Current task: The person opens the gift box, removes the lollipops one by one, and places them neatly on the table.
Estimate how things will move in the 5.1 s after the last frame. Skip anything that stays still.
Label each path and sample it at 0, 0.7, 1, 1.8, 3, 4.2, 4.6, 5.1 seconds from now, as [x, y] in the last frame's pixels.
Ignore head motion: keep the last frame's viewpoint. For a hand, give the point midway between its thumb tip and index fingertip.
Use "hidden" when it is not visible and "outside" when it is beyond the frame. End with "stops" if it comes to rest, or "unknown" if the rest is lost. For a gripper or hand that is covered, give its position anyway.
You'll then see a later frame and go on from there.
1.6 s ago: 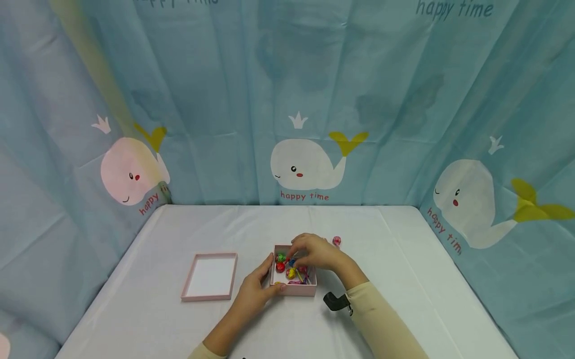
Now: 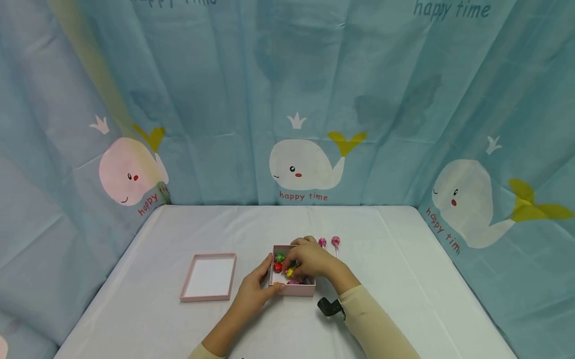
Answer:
yellow lollipop: [289, 272] [287, 263] [292, 255] [326, 244] [354, 236] [348, 240] stops
right hand: [281, 276] [279, 266] [283, 257] [318, 246] [349, 235] [345, 238] [345, 237] [342, 229]

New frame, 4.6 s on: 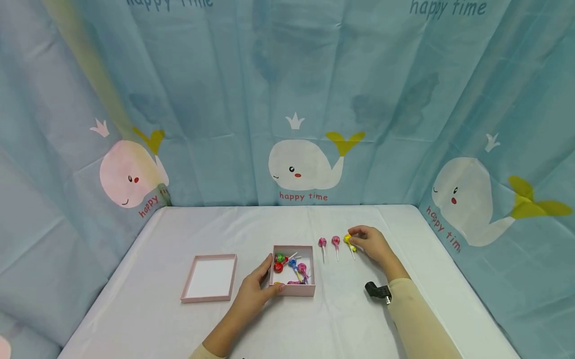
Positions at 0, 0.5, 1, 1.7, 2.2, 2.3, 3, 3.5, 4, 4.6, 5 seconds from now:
right hand: [345, 237] [342, 228] [322, 226] [293, 242] [281, 251] [279, 252] [274, 262] [272, 267] [273, 275] [272, 272] [272, 267]

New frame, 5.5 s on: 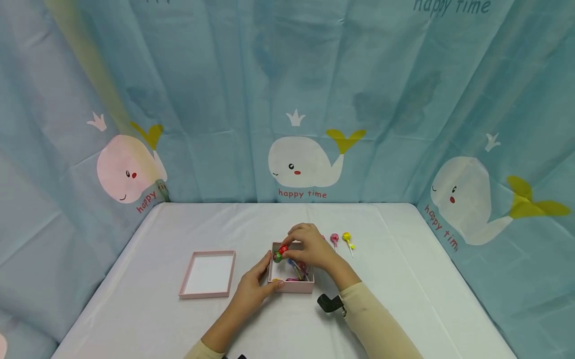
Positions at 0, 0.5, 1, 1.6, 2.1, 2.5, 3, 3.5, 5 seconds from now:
red lollipop: [283, 249] [298, 239] [323, 232] [347, 226] [362, 226] [362, 231] [358, 234] stops
right hand: [276, 253] [290, 240] [317, 233] [343, 227] [358, 226] [358, 231] [353, 234] stops

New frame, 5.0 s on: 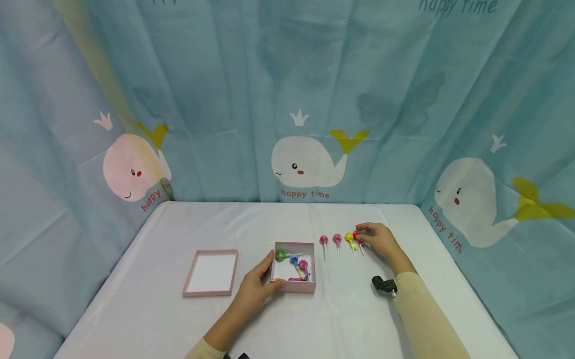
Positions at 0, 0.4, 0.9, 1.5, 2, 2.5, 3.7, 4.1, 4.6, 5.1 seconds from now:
right hand: [352, 233] [356, 235] [356, 234] [352, 223] [327, 218] [303, 235] [285, 262] [284, 263] [285, 267] [285, 260]

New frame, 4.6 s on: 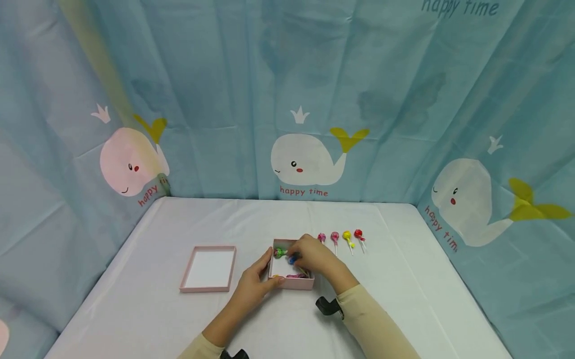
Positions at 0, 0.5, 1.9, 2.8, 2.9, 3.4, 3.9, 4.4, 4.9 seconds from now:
blue lollipop: [292, 260] [292, 255] [343, 243] [374, 227] [374, 227] [372, 230] [370, 232] stops
right hand: [284, 264] [284, 258] [337, 244] [370, 226] [370, 227] [368, 230] stops

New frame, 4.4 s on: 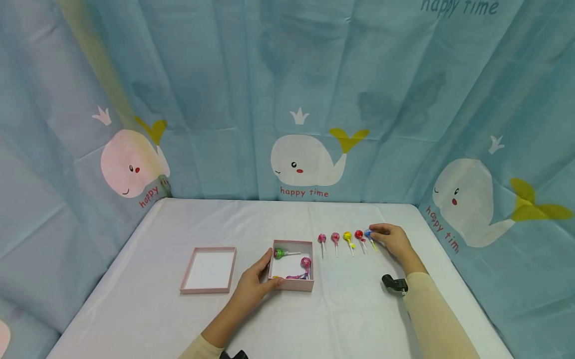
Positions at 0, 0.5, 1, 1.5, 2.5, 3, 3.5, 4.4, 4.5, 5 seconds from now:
right hand: [367, 232] [365, 231] [366, 231] [367, 231] [357, 227] [311, 243] [281, 258] [269, 277] stops

